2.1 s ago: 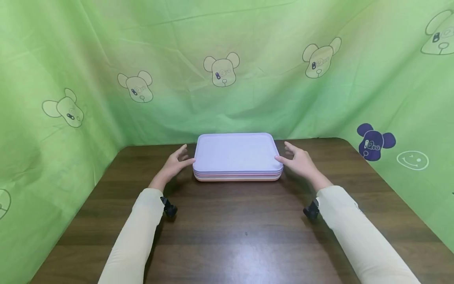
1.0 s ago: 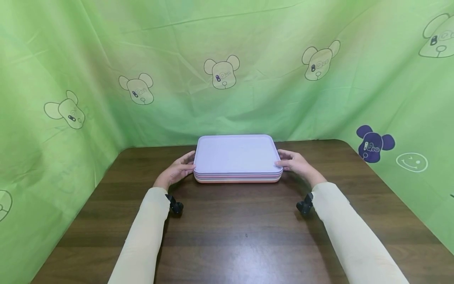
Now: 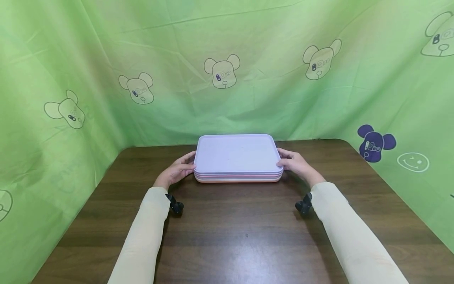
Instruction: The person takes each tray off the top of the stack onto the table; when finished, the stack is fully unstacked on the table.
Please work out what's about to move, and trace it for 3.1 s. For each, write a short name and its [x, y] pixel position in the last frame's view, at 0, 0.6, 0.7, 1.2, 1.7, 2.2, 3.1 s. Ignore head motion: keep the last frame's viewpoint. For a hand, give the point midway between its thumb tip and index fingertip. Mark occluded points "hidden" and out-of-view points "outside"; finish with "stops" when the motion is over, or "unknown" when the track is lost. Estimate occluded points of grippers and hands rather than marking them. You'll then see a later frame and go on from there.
lavender plastic tray: [238, 153] [238, 151] [239, 152] [241, 151] [244, 152] [246, 152] [252, 157]
right hand: [289, 156] [290, 154] [290, 154] [294, 152] [296, 153] [297, 152] [306, 160]

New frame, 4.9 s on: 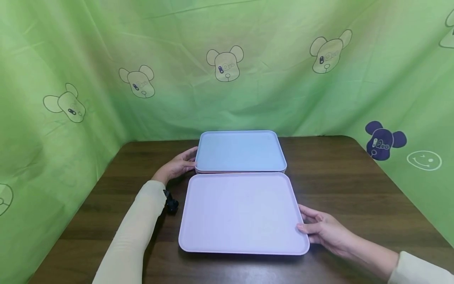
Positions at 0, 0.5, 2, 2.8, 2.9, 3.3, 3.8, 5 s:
right hand: [309, 216] [311, 218] [307, 220] [308, 218] [308, 215] [307, 197] [305, 168] [293, 156]

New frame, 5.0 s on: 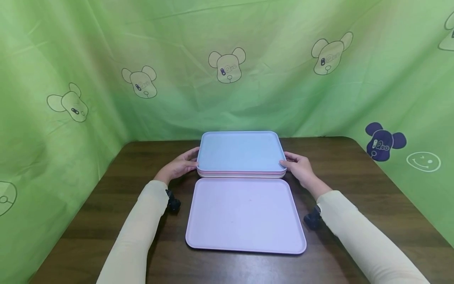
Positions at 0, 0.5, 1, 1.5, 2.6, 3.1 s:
light blue plastic tray: [241, 151] [241, 151] [242, 149] [243, 149] [246, 149] [259, 149]
right hand: [294, 156] [295, 157] [297, 153] [297, 154] [301, 154] [314, 155]

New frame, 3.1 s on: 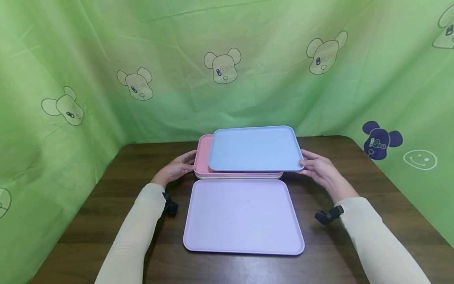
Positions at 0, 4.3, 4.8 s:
light blue plastic tray: [255, 149] hidden [324, 155]

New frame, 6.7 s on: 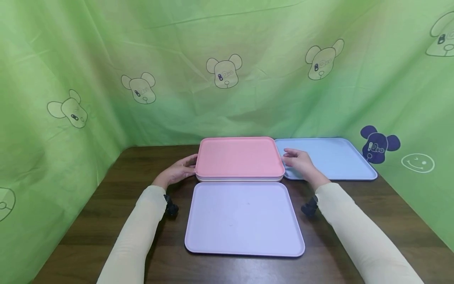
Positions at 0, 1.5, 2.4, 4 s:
pink plastic tray: [239, 157] [240, 155] [246, 156] [319, 171]
right hand: [295, 153] [290, 152] [296, 152] [380, 172]

